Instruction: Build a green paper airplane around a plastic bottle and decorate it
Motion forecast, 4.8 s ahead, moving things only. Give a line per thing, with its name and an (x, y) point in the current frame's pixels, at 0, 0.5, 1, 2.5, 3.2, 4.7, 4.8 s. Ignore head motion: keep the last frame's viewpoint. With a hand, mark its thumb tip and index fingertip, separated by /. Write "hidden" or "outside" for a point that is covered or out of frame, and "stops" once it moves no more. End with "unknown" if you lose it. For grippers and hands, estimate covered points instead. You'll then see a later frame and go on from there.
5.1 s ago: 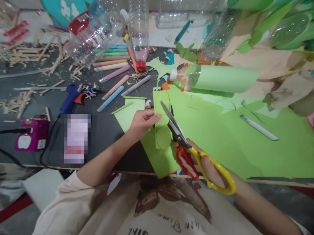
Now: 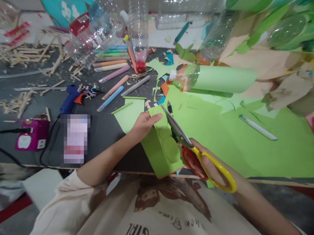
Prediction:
scissors with red and yellow handles: hidden (190, 147) (192, 146) (221, 119) stops
green paper propeller cutout: (165, 133) hidden hidden (155, 121) (168, 127) (155, 106) (156, 105)
black marker pen: (172, 119) (172, 119) (172, 119) (172, 119) (172, 119) (179, 108) (182, 100)

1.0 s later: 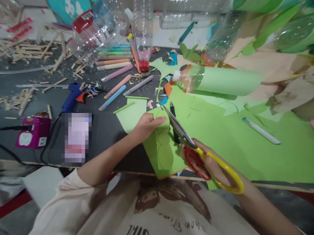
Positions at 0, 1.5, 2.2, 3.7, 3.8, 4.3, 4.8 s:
scissors with red and yellow handles: (195, 148) (223, 121) (226, 121) stops
green paper propeller cutout: hidden (157, 122) (170, 129) (157, 106) (158, 106) (163, 107) (165, 106)
black marker pen: (175, 123) (175, 123) (175, 123) (182, 109) (184, 101) (183, 94) (183, 94)
right hand: (205, 159)/(179, 150) (222, 129)/(220, 117) (176, 122)/(188, 128) (183, 120)/(179, 111) (191, 113)/(188, 104) (177, 123)/(181, 132) (182, 120)/(182, 130)

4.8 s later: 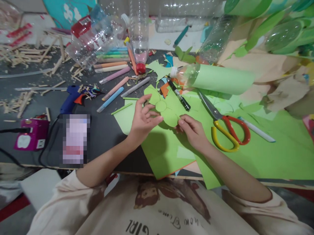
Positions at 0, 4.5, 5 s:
scissors with red and yellow handles: (220, 120) (192, 149) (193, 153)
green paper propeller cutout: (161, 106) (141, 106) (146, 103)
left hand: (165, 119)/(150, 94) (162, 116)/(163, 129) (163, 118)/(162, 133)
right hand: (178, 119)/(179, 130) (194, 160)/(179, 152) (198, 166)/(179, 156)

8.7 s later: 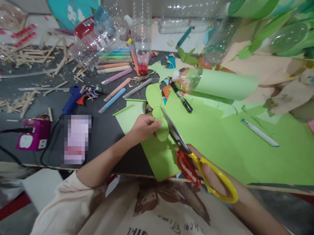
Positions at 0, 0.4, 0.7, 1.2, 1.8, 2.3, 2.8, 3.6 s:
left hand: (162, 123)/(146, 129) (162, 123)/(147, 129) (165, 121)/(146, 129) (167, 121)/(145, 127) (163, 118)/(150, 127) (164, 116)/(147, 125) (163, 116)/(146, 126) (166, 121)/(153, 132)
right hand: (203, 167)/(179, 161) (202, 166)/(177, 156) (202, 165)/(176, 155) (201, 167)/(180, 158) (205, 170)/(181, 160) (207, 168)/(179, 160) (204, 169)/(178, 163) (204, 160)/(177, 162)

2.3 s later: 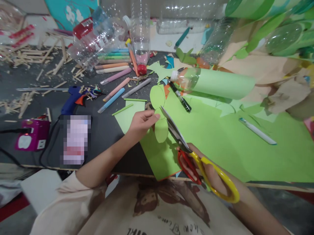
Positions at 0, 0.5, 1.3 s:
left hand: (163, 115)/(146, 125) (161, 116)/(145, 125) (165, 120)/(152, 131)
right hand: (206, 166)/(178, 159) (203, 167)/(177, 162) (202, 159)/(176, 162)

